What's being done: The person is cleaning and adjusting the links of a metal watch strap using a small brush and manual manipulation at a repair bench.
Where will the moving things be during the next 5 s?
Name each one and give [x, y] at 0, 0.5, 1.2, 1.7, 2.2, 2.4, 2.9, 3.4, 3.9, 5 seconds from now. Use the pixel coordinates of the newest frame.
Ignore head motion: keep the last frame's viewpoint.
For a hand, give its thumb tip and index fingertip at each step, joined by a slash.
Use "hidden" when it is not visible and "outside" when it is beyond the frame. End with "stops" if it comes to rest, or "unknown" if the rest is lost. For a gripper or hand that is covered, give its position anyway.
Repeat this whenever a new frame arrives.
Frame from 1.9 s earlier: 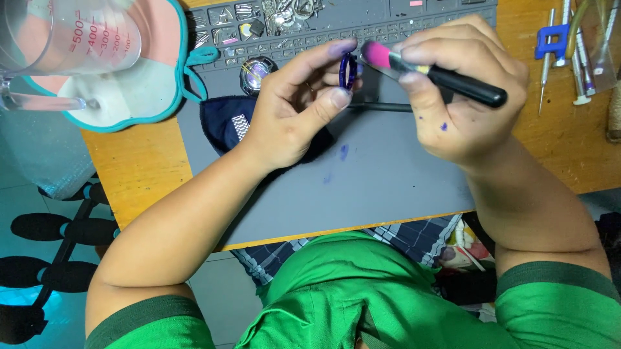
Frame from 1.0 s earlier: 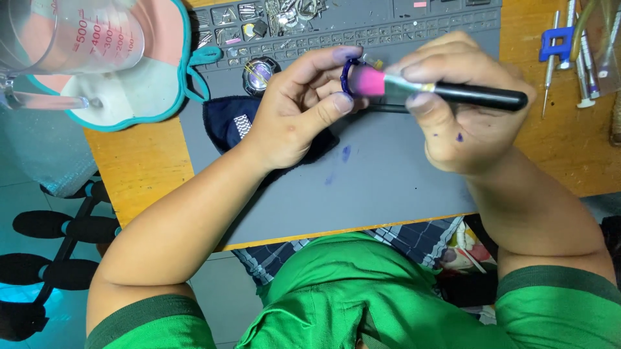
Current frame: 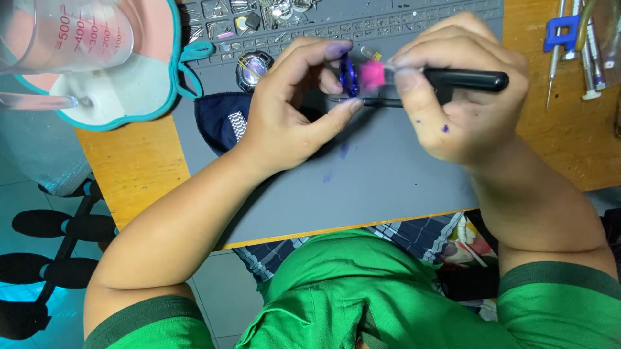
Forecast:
blue watch bezel ring: [348, 77] [351, 79] [353, 87] [351, 85] [355, 86] [350, 84] [349, 77] [351, 87] [354, 85] [358, 87]
pink-bristled brush with black handle: [432, 79] [391, 107] [423, 75] [414, 97] [440, 62] [422, 77] [432, 73] [437, 64] [440, 65] [443, 59]
left hand: [356, 101]/[345, 47] [357, 104]/[346, 59] [360, 107]/[349, 64] [362, 108]/[347, 67] [362, 111]/[351, 56] [360, 112]/[356, 60] [354, 110]/[347, 50] [360, 116]/[352, 58] [356, 112]/[357, 54] [360, 112]/[359, 53]
right hand: [410, 62]/[406, 62] [365, 102]/[367, 82] [392, 65]/[397, 74] [380, 93]/[378, 86] [414, 63]/[405, 56] [395, 69]/[391, 67] [407, 71]/[397, 69] [413, 59]/[406, 54] [414, 58]/[407, 61] [409, 60]/[403, 56]

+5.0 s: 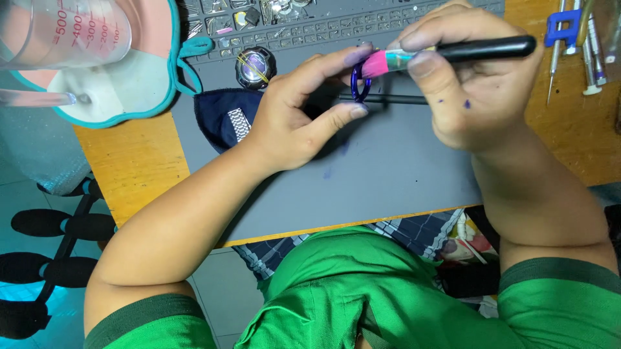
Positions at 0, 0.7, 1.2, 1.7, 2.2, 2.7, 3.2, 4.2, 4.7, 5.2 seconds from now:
blue watch bezel ring: [360, 82] [359, 78] [353, 71] [355, 87] [347, 73] [353, 75] [328, 107] [348, 161] stops
pink-bristled brush with black handle: [446, 53] [435, 81] [456, 65] [406, 83] [433, 64] [441, 69] [450, 70] [386, 150] stops
silver metal link watch strap: [239, 123] [239, 123] [239, 123] [239, 123] [239, 123] [239, 123] [239, 128] [239, 137] [278, 142] [357, 79]
left hand: [362, 109]/[361, 48] [362, 110]/[362, 50] [356, 97]/[346, 33] [362, 105]/[354, 60] [357, 95]/[340, 42] [351, 99]/[362, 47] [332, 146]/[333, 86] [234, 146]/[233, 135] [259, 128]/[264, 130] [333, 57]/[343, 51]
right hand: [411, 55]/[406, 51] [414, 73]/[403, 73] [427, 69]/[415, 67] [376, 85]/[379, 71] [399, 58]/[398, 58] [412, 62]/[411, 54] [416, 55]/[431, 72] unknown

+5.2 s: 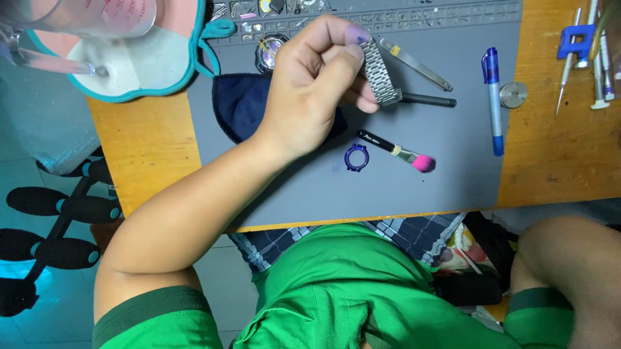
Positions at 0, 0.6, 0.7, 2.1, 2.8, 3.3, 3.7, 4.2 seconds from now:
silver metal link watch strap: [378, 74] [379, 56] [373, 54] [408, 63] [404, 72] [403, 74] [399, 68] [420, 76]
left hand: [357, 51]/[366, 46] [353, 45]/[355, 38] [349, 42]/[350, 35] [397, 100]/[402, 61] [381, 89]/[405, 69] [384, 103]/[402, 71] [382, 88]/[402, 65] [391, 92]/[404, 71]
right hand: [553, 148]/[567, 111] [383, 94]/[395, 63] [384, 94]/[393, 73] [398, 76]/[402, 77] [403, 89]/[434, 35] [414, 62]/[434, 66] [409, 74]/[415, 65] [440, 60]/[454, 37]

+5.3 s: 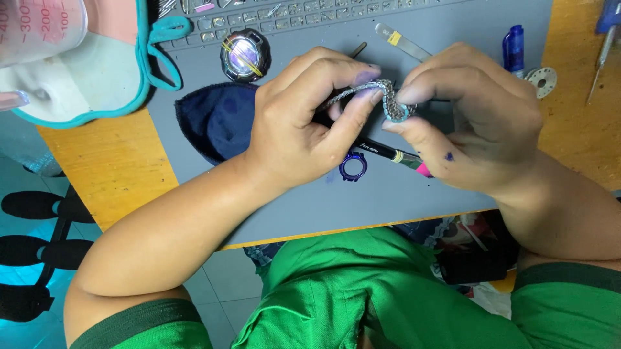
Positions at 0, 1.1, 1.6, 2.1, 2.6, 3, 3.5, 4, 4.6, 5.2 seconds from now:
silver metal link watch strap: [385, 91] [383, 117] [392, 98] [392, 93] [394, 91] [389, 90] [390, 83] [394, 84] stops
left hand: [372, 91]/[372, 78] [375, 113]/[380, 95] [380, 126]/[387, 69] [385, 128]/[388, 70] [390, 129]/[394, 88] [382, 112]/[385, 74] [384, 113]/[386, 61] [387, 115]/[385, 57] [387, 114]/[392, 67] [382, 106]/[385, 43]
right hand: [386, 105]/[410, 94] [396, 115]/[395, 113] [408, 110]/[409, 108] [399, 111]/[408, 113] [405, 109]/[417, 112] [405, 99]/[434, 80] [397, 88]/[404, 100] [400, 92]/[427, 99] [407, 88]/[400, 93] [424, 123]/[402, 97]

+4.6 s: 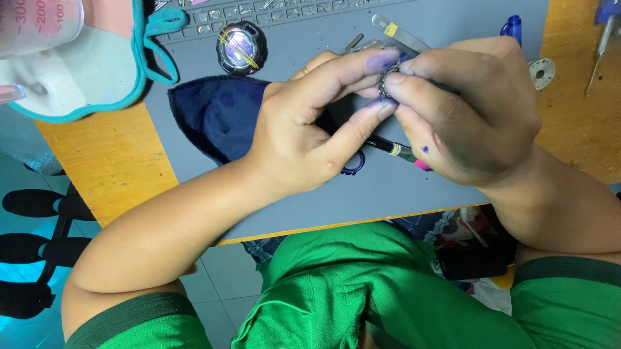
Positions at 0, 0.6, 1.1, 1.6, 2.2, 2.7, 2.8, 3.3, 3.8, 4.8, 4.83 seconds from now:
left hand: [383, 105]/[388, 56] [377, 96]/[380, 32] [386, 118]/[382, 67] [384, 121]/[385, 74] [380, 110]/[381, 62] [383, 110]/[383, 71] [384, 109]/[383, 70] [384, 107]/[384, 69] [384, 104]/[388, 53] [381, 112]/[373, 60] [381, 111]/[375, 60]
right hand: [403, 78]/[396, 83] [420, 112]/[398, 87] [423, 120]/[403, 94] [418, 123]/[395, 89] [380, 106]/[392, 66] [401, 103]/[400, 94] [392, 97]/[401, 99] [388, 93]/[405, 95] [400, 90]/[407, 88] [391, 107]/[397, 98] [392, 105]/[398, 98]

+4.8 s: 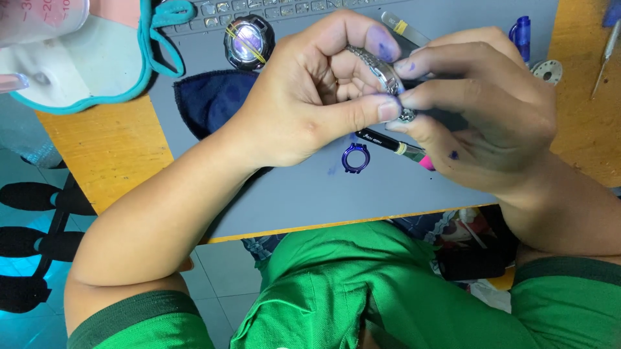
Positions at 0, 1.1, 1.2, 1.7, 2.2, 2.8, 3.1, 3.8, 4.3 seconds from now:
silver metal link watch strap: [390, 81] [396, 83] [399, 87] [406, 76] [399, 79] [388, 83] [388, 81] [379, 82] [378, 85]
left hand: [392, 110]/[387, 59] [396, 105]/[368, 72] [394, 101]/[384, 80] [398, 103]/[400, 93] [394, 100]/[401, 99] [397, 108]/[391, 116] [397, 112]/[389, 119] [391, 120]/[390, 123] [393, 125]/[391, 127]
right hand: [402, 105]/[409, 97] [393, 101]/[422, 98] [396, 100]/[421, 94] [408, 93]/[432, 90] [412, 93]/[413, 89] [412, 109]/[405, 96] [410, 111]/[407, 94] [413, 119]/[399, 86] [412, 119]/[395, 88]

